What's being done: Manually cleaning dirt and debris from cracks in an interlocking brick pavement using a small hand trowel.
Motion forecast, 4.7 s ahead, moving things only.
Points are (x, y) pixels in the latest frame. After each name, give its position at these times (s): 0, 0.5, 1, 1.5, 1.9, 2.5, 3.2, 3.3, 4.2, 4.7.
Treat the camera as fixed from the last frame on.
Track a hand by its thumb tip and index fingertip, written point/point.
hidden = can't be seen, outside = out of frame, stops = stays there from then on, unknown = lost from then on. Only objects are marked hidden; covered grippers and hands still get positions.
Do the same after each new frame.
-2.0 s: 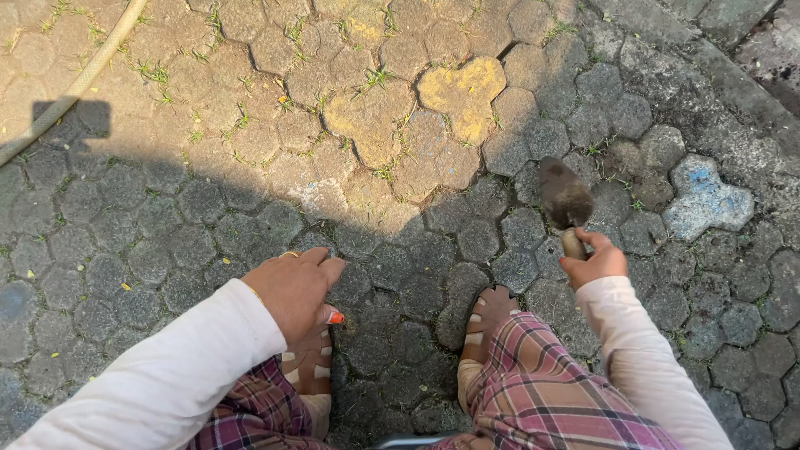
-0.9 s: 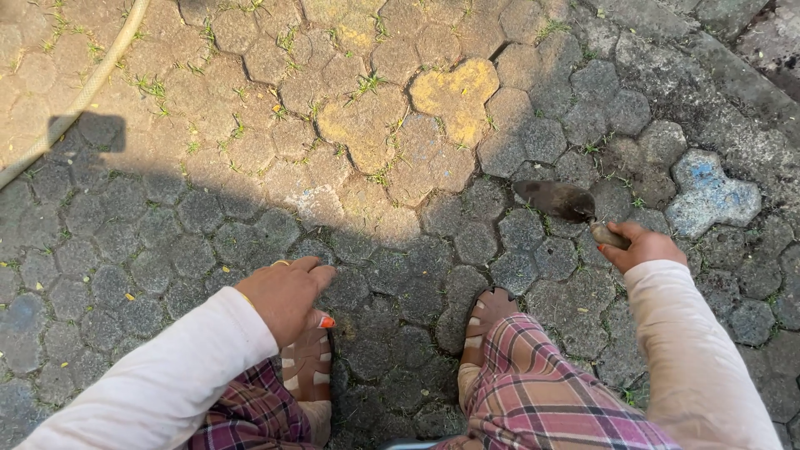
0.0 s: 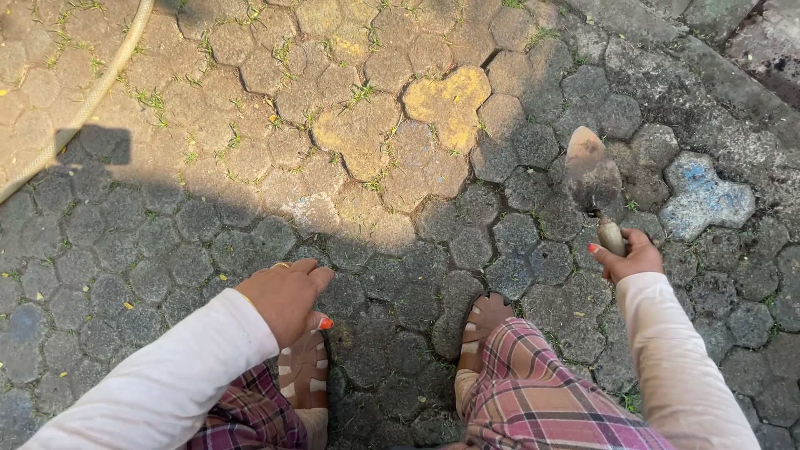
small metal hand trowel with wooden handle: (598, 189) (527, 182) (522, 200) (643, 153) (521, 191) (492, 188) (516, 154) (505, 149) (480, 142) (484, 149)
left hand: (317, 323)/(323, 279) (367, 289)/(382, 236) (399, 276)/(415, 225) (499, 178)/(505, 124) (501, 135)/(511, 86) (423, 77)/(426, 44) (417, 71)/(422, 42) (419, 52)/(421, 28) (410, 69)/(410, 42) (375, 75)/(374, 36)
right hand: (591, 249)/(616, 232) (567, 228)/(561, 198) (571, 238)/(561, 206) (675, 227)/(680, 183) (510, 239)/(535, 208) (490, 231)/(510, 213) (532, 215)/(538, 178) (519, 193)/(541, 172) (502, 190)/(507, 168) (476, 205)/(498, 176)

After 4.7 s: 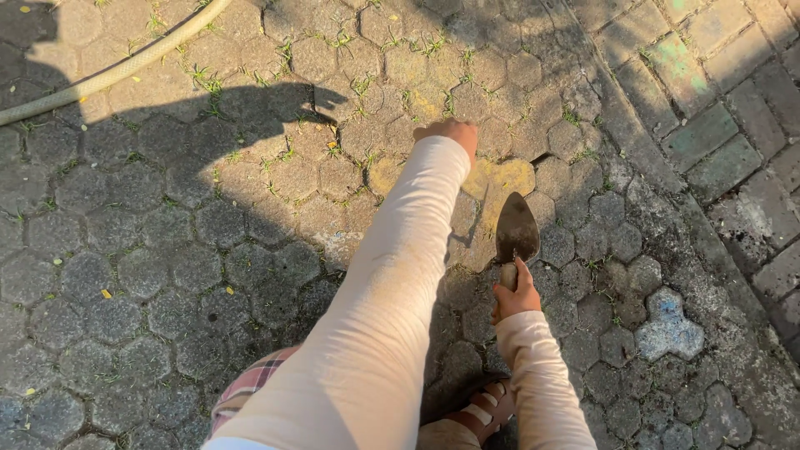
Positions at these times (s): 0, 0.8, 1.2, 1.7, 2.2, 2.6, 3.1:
small metal hand trowel with wooden handle: (515, 239) (488, 240) (461, 268) (494, 245) (439, 289) (438, 285) (449, 267)
left hand: (461, 158)/(469, 123) (454, 114)/(450, 115) (467, 135)/(476, 112) (469, 110)/(465, 104) (459, 95)/(451, 110) (449, 127)/(454, 105) (446, 129)/(451, 108)
right hand: (496, 287)/(518, 264) (479, 289)/(496, 272) (455, 312)/(467, 293) (482, 299)/(495, 279) (441, 333)/(450, 312) (432, 327)/(444, 309) (447, 310)/(467, 295)

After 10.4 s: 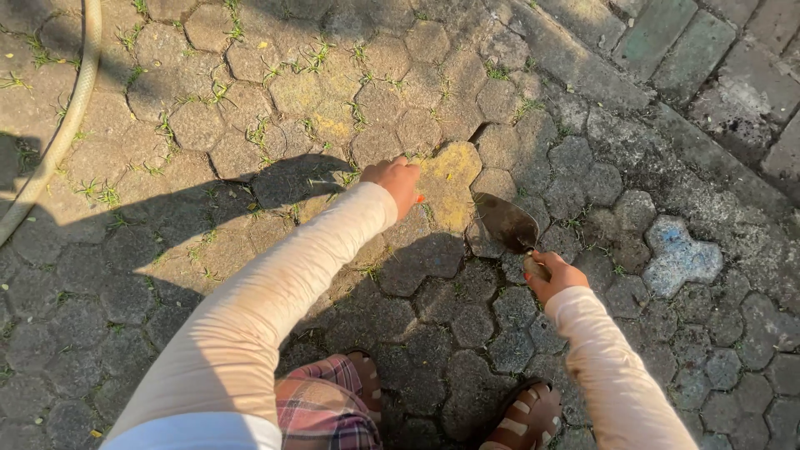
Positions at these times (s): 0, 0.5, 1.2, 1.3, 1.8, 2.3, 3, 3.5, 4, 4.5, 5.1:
small metal hand trowel with wooden handle: (514, 231) (518, 223) (674, 267) (658, 287) (649, 283) (658, 283) (592, 242) (623, 246) (593, 231) (567, 226) (598, 248)
left hand: (414, 197)/(410, 185) (444, 201)/(444, 193) (471, 230)/(452, 205) (481, 230)/(457, 200) (463, 223)/(468, 205) (459, 215)/(464, 212) (504, 210)/(502, 193) (508, 190)/(515, 183) (505, 192)/(507, 188) (506, 179)/(498, 178) (535, 211)/(533, 203)
right hand: (536, 273)/(544, 252) (534, 273)/(542, 250) (674, 355)/(692, 328) (661, 362)/(676, 338) (653, 355)/(665, 331) (654, 352)/(666, 330) (606, 297)/(614, 274) (635, 299)/(640, 277) (617, 281)/(620, 257) (590, 277)/(590, 253) (606, 299)/(612, 279)

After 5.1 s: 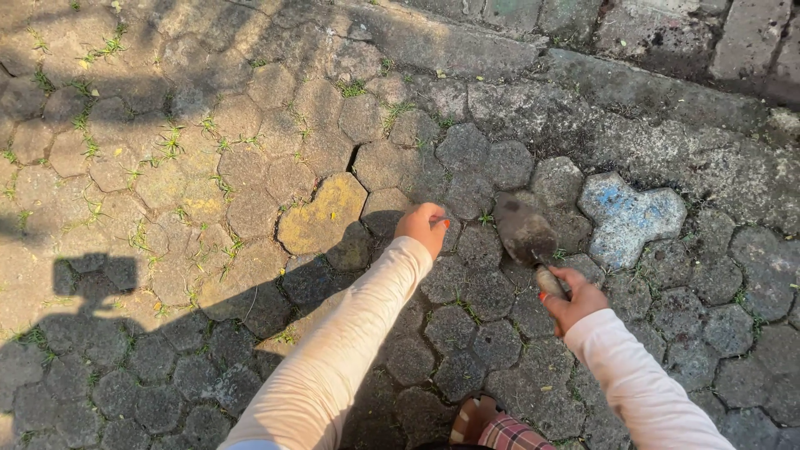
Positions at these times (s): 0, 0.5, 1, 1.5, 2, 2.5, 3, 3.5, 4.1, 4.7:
small metal hand trowel with wooden handle: (530, 239) (571, 263) (591, 266) (594, 261) (563, 255) (565, 224) (553, 249) (572, 236) (549, 252) (508, 265)
left hand: (441, 224)/(440, 214) (461, 234)/(453, 224) (479, 227)/(476, 214) (502, 224)/(495, 218) (450, 198)/(442, 175) (457, 228)/(452, 233) (443, 232)/(438, 212) (445, 230)/(439, 237) (452, 226)/(445, 234) (452, 228)/(447, 233)
right hand: (549, 297)/(557, 269) (578, 325)/(586, 298) (605, 329)/(613, 307) (606, 322)/(614, 300) (591, 316)/(595, 286) (603, 280)/(609, 248) (601, 288)/(597, 259) (618, 297)/(612, 266) (566, 309)/(568, 281) (531, 325)/(530, 295)

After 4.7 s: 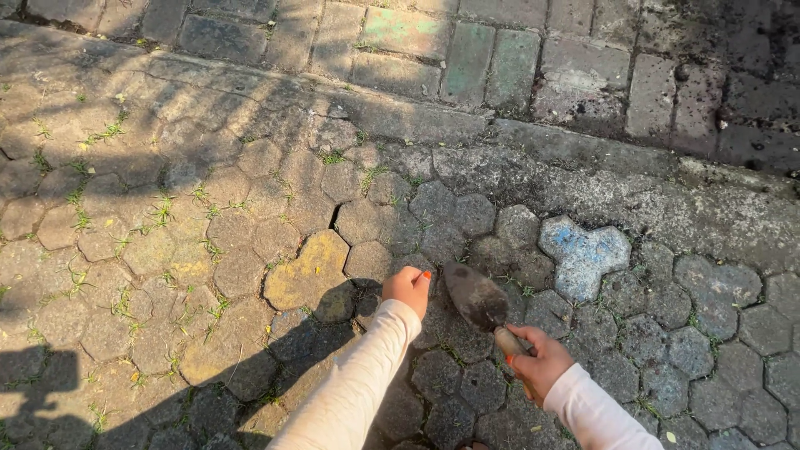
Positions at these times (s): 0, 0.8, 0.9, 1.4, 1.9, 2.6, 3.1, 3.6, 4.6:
small metal hand trowel with wooden handle: (482, 305) (533, 288) (530, 276) (534, 275) (551, 280) (566, 267) (572, 278) (580, 289) (604, 324)
left hand: (427, 273)/(423, 278) (430, 283)/(427, 284) (430, 282)/(427, 283) (439, 283)/(436, 283) (442, 285)/(439, 286) (444, 289)/(440, 290) (448, 290)/(444, 291) (460, 288)/(458, 289) (483, 286)/(488, 274)
right hand: (510, 362)/(506, 333) (571, 295)/(584, 285) (573, 288)/(584, 277) (571, 281)/(581, 266) (586, 309)/(603, 294) (602, 303)/(616, 288) (615, 304)/(631, 296) (617, 334)/(630, 325) (640, 374)/(652, 364)

